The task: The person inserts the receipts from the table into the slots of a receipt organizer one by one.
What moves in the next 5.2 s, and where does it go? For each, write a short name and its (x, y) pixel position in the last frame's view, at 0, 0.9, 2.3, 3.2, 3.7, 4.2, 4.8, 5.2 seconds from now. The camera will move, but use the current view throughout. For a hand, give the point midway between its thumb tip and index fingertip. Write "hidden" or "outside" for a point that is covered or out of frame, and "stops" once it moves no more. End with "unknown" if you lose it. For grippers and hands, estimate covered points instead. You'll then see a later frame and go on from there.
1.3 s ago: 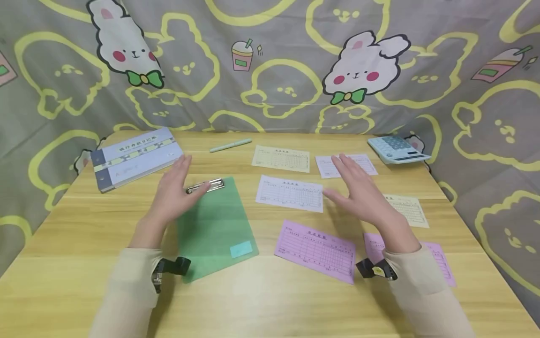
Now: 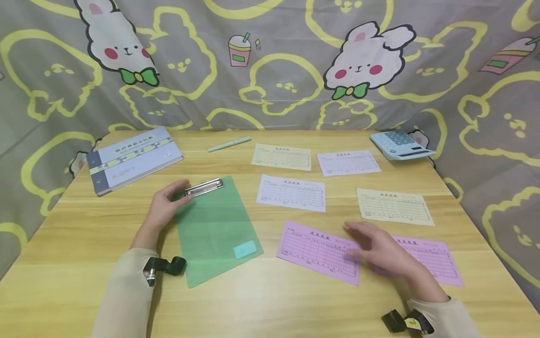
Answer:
pink receipt: (318, 253) (318, 251) (308, 254) (308, 250) (317, 237) (305, 237) (262, 222) (223, 221)
right hand: (347, 241) (349, 253) (336, 265) (339, 248) (345, 224) (332, 219) (288, 202) (249, 201)

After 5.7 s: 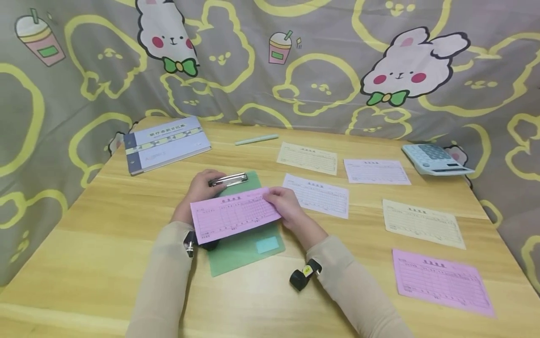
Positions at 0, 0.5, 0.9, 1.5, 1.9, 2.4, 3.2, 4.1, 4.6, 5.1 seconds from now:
pink receipt: (235, 215) (239, 214) (238, 215) (238, 214) (238, 209) (238, 204) (235, 200) (235, 196) (235, 194) (235, 199)
right hand: (262, 197) (264, 197) (265, 197) (265, 196) (264, 189) stops

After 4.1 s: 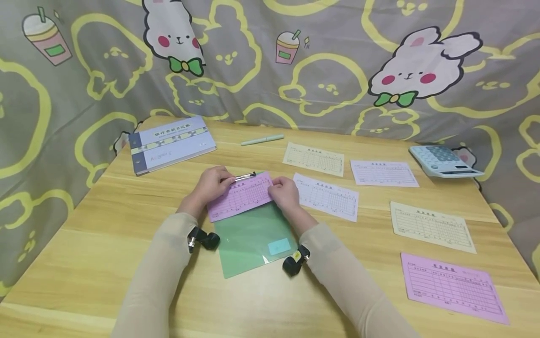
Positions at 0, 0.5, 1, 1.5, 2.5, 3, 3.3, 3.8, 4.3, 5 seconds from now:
right hand: (270, 188) (270, 187) (272, 187) (270, 187) (288, 188) (330, 184) (349, 184) (359, 191) (356, 198) (357, 195)

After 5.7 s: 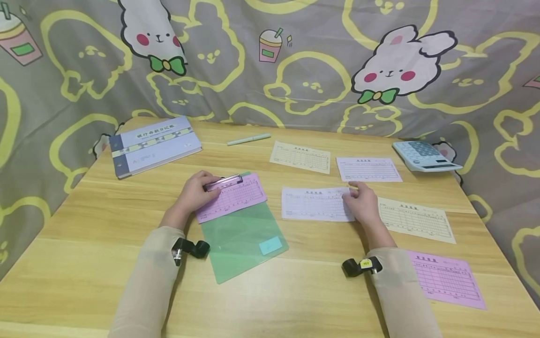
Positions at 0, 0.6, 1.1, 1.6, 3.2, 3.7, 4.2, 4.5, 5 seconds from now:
pink receipt: (231, 198) (231, 198) (231, 197) (231, 198) (249, 176) (248, 178) (242, 180) stops
white receipt: (317, 204) (316, 205) (314, 198) (314, 201) (235, 205) stops
right hand: (349, 190) (348, 195) (347, 197) (351, 196) (268, 193) stops

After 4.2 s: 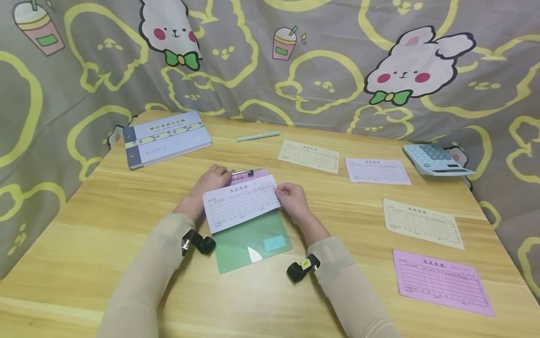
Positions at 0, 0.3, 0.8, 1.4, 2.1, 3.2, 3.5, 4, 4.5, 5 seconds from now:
white receipt: (241, 203) (241, 202) (242, 203) (243, 203) (239, 189) (240, 189) (241, 190) (243, 191) (245, 192) (247, 192)
right hand: (275, 191) (274, 190) (276, 190) (277, 191) (273, 183) (272, 177) (272, 179) (277, 182) (337, 186) (422, 198)

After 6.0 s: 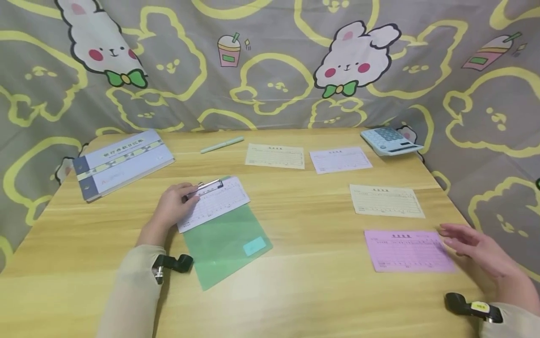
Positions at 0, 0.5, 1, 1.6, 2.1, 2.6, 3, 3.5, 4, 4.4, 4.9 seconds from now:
white receipt: (213, 204) (213, 203) (213, 203) (213, 204) (213, 203) (213, 203) (207, 204) (208, 195) (208, 194) (212, 192) (215, 190)
pink receipt: (409, 251) (407, 253) (405, 249) (398, 259) (366, 246) (304, 200) (261, 191) (221, 220) (213, 219) stops
left hand: (196, 193) (196, 192) (196, 193) (195, 192) (196, 192) (198, 191) (199, 188) (205, 189) stops
right hand: (445, 235) (437, 242) (438, 246) (428, 244) (394, 219) (327, 184) (290, 169) (253, 200) (246, 202) stops

